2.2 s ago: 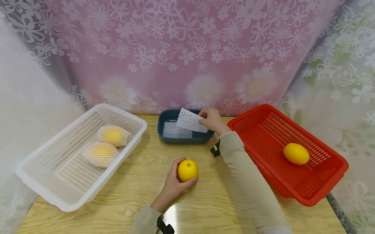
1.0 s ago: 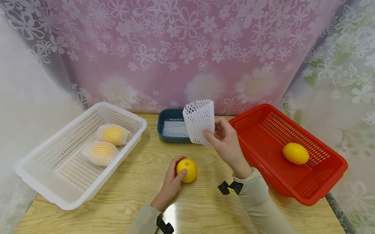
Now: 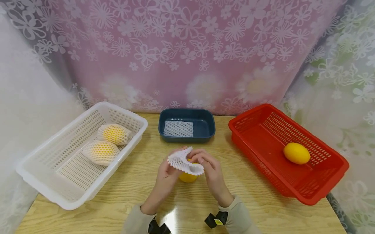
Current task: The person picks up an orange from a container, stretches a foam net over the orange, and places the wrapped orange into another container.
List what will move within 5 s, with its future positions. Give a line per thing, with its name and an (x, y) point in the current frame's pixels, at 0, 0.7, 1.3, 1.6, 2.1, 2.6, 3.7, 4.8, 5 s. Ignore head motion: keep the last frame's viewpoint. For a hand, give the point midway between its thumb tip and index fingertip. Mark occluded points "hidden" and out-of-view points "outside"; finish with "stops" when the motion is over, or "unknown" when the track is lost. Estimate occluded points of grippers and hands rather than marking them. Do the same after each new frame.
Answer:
white foam net sleeve: (186, 162) (195, 173) (200, 175) (198, 177) (191, 179) (188, 172) stops
left hand: (190, 156) (195, 160) (196, 172) (194, 174) (186, 172) (182, 162) stops
right hand: (197, 160) (197, 158) (205, 157) (203, 158) (198, 163) (199, 156) (201, 154) (201, 159) (201, 159)

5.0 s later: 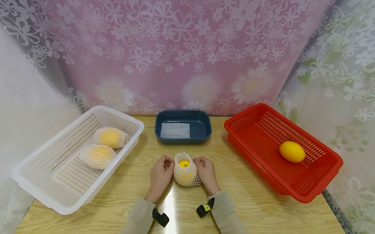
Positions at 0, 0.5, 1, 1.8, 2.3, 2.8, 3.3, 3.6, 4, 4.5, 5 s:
yellow-orange fruit: (185, 171) (185, 170) (184, 170) (183, 169) (180, 166) (181, 165) (174, 163) (173, 164) (176, 166) stops
white foam net sleeve: (186, 171) (186, 171) (185, 171) (183, 170) (180, 166) (181, 167) (175, 163) (174, 164) (177, 167) stops
left hand: (177, 161) (186, 162) (191, 168) (191, 170) (188, 165) (188, 166) (180, 158) (179, 158) (182, 161) (175, 156) (177, 154)
right hand: (198, 160) (197, 160) (197, 160) (196, 161) (190, 159) (191, 160) (188, 164) (191, 160) (190, 162) (189, 164) (191, 159)

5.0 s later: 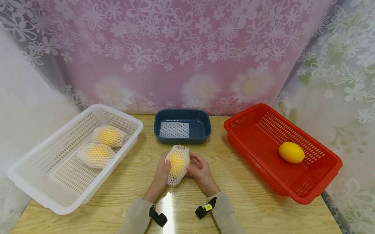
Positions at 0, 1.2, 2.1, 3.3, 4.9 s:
yellow-orange fruit: (177, 164) (178, 160) (177, 162) (166, 170) (73, 164)
white foam net sleeve: (177, 165) (179, 160) (178, 162) (168, 169) (75, 164)
left hand: (176, 154) (180, 155) (184, 162) (176, 167) (82, 165)
right hand: (190, 159) (191, 158) (189, 161) (181, 163) (88, 159)

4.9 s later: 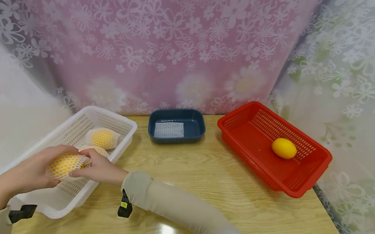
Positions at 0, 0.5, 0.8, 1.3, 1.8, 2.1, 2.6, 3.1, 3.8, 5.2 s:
yellow-orange fruit: (64, 166) (67, 172) (68, 177) (68, 183) stops
white foam net sleeve: (67, 166) (68, 173) (69, 178) (68, 184) (68, 184) stops
left hand: (75, 168) (73, 173) (72, 175) (73, 181) (73, 182) (80, 172) (93, 161) (148, 155) (196, 132) (264, 131)
right hand: (80, 162) (79, 169) (80, 170) (83, 172) (83, 172) (83, 170) (109, 163) (150, 162) (227, 144) (274, 145)

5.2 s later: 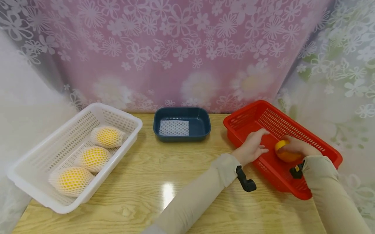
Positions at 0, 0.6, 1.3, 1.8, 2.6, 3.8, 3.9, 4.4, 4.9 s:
yellow-orange fruit: (287, 151) (280, 151) (279, 135) (248, 138) (195, 150) (189, 160) (190, 161) (188, 165) (188, 164)
left hand: (272, 131) (282, 138) (276, 131) (247, 135) (195, 149) (186, 159) (186, 159) (191, 163) (190, 162)
right hand: (281, 146) (275, 149) (275, 135) (245, 139) (196, 151) (191, 158) (191, 159) stops

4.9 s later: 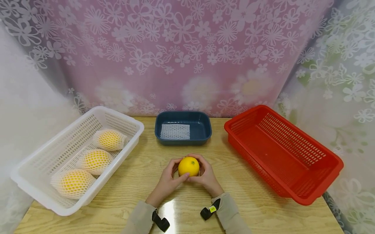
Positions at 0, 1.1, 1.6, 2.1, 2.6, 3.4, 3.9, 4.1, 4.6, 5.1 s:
white foam net sleeve: (175, 132) (175, 132) (175, 132) (175, 132) (175, 132) (178, 128) (183, 118) (185, 114) (193, 127) (196, 163)
right hand: (191, 165) (191, 165) (200, 156) (193, 127) (183, 124) (190, 128) (196, 119) (199, 118) (208, 135) (204, 158)

